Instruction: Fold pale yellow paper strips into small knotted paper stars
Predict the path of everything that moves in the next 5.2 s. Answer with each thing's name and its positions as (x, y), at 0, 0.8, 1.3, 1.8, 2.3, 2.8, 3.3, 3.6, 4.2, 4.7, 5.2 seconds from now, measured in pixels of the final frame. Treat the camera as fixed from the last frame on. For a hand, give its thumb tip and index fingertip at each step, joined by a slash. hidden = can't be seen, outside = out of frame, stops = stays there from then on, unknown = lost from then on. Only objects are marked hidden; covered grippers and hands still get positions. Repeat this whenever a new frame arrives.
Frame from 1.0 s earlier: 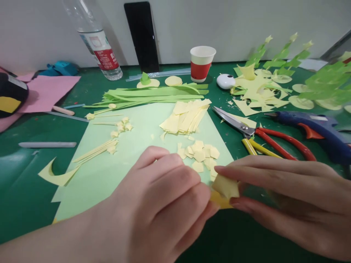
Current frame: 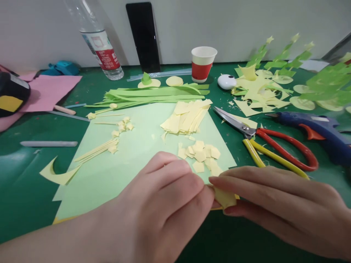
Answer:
pale yellow folded paper star: (224, 196) (223, 189) (221, 188) (225, 205) (230, 211) (228, 215) (224, 194) (225, 191) (227, 188) (223, 189) (220, 190)
left hand: (204, 197)/(200, 204) (211, 181)/(208, 196) (200, 188)/(213, 193) (202, 188)/(216, 210) (202, 206)/(212, 215) (212, 197)/(227, 195) (217, 194)/(223, 216) (216, 189)/(215, 213) (215, 192)/(206, 197) (201, 184)/(207, 196) (200, 184)/(199, 201)

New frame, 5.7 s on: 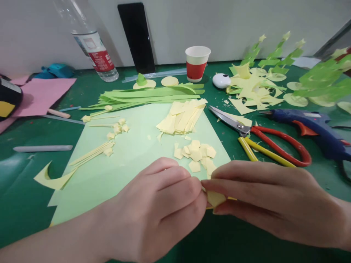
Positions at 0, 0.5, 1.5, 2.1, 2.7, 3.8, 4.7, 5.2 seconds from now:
pale yellow folded paper star: (216, 198) (217, 201) (220, 200) (219, 212) (223, 201) (221, 205) (216, 195) (215, 191)
left hand: (201, 202)/(205, 211) (197, 188)/(189, 211) (210, 199)/(202, 203) (209, 217)/(198, 224) (205, 195)/(198, 204) (207, 197)/(198, 219) (196, 196)/(200, 203) (199, 184)/(198, 205)
right hand: (223, 203)/(203, 202) (227, 205)/(204, 203) (217, 215)/(217, 201) (217, 238)/(224, 222) (223, 218)/(207, 199) unknown

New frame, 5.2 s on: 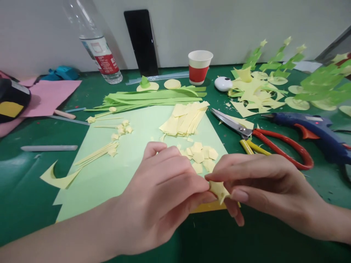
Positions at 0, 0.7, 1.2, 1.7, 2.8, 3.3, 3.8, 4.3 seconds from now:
pale yellow folded paper star: (219, 191) (222, 206) (217, 190) (215, 179) hidden (211, 121) stops
pale yellow folded paper star: hidden hidden hidden hidden hidden hidden (203, 164) (231, 182)
left hand: (203, 184)/(202, 204) (204, 209)/(202, 214) (206, 184)/(200, 210) (201, 170)/(205, 222) (191, 165)/(192, 173) (185, 157)/(187, 161) (202, 170)/(201, 181) (226, 183)/(213, 213)
right hand: (237, 213)/(208, 192) (220, 227)/(233, 214) (219, 191)/(215, 196) (217, 184)/(222, 193) (220, 152)/(218, 165) (211, 139)/(205, 141) (204, 162)/(204, 171) (230, 193)/(221, 180)

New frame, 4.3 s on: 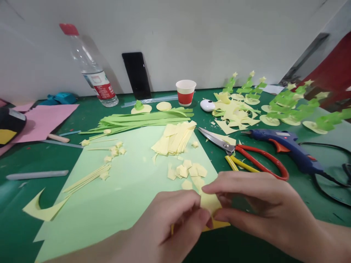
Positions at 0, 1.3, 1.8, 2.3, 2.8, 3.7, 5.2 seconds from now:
pale yellow folded paper star: (195, 144) (195, 144) (195, 144) (195, 144) (195, 144) hidden (191, 109)
pale yellow folded paper star: (210, 202) (213, 209) (212, 207) (212, 210) (210, 216) (199, 204) (202, 200)
left hand: (206, 203)/(196, 234) (204, 207)/(196, 216) (200, 221)/(197, 222) (197, 220)/(193, 230) (196, 220)/(202, 233) (190, 200)/(191, 224) (192, 202)/(193, 211)
right hand: (211, 212)/(201, 201) (205, 222)/(197, 207) (210, 219)/(196, 206) (205, 218)/(193, 205) (205, 227)/(188, 218) unknown

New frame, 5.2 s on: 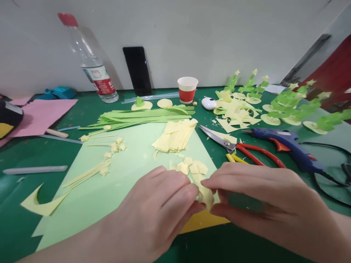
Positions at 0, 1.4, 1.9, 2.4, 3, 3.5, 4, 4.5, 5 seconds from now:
pale yellow folded paper star: (205, 196) (214, 213) (212, 221) (215, 214) (214, 217) (217, 235) (215, 212) (212, 218) (214, 229)
left hand: (195, 197)/(196, 206) (197, 207)/(194, 219) (199, 222)/(193, 240) (203, 204)/(197, 220) (204, 212)/(192, 226) (210, 228)/(194, 246) (202, 211)/(190, 222) (203, 211)/(192, 228) (204, 221)/(201, 239)
right hand: (211, 196)/(201, 196) (207, 217)/(213, 223) (223, 231)/(215, 235) (217, 246)/(206, 217) (207, 229)/(224, 230) (224, 262)/(210, 239) (211, 236)/(214, 219) (207, 234)/(220, 232) (217, 252)/(214, 237)

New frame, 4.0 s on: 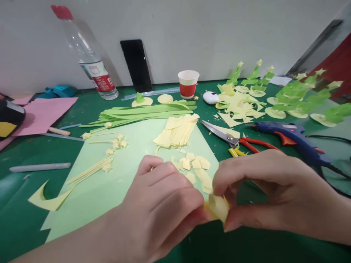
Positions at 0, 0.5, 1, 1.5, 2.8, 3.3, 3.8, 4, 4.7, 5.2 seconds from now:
pale yellow folded paper star: (218, 207) (215, 213) (218, 223) (214, 206) (199, 167) (132, 140) (137, 142) stops
pale yellow folded paper pentagon: hidden hidden hidden hidden hidden hidden hidden (184, 163) (207, 197) (206, 189)
left hand: (206, 205)/(193, 216) (206, 206)/(195, 222) (207, 216)/(205, 233) (204, 204)/(200, 211) unknown
right hand: (215, 230)/(217, 213) (210, 228)/(223, 226) (221, 246)/(218, 231) (210, 215)/(215, 207) (192, 173)/(193, 174) (127, 141)/(129, 137) (190, 167)/(186, 165) (190, 164)/(185, 161) (211, 201)/(209, 210) (223, 195)/(211, 192)

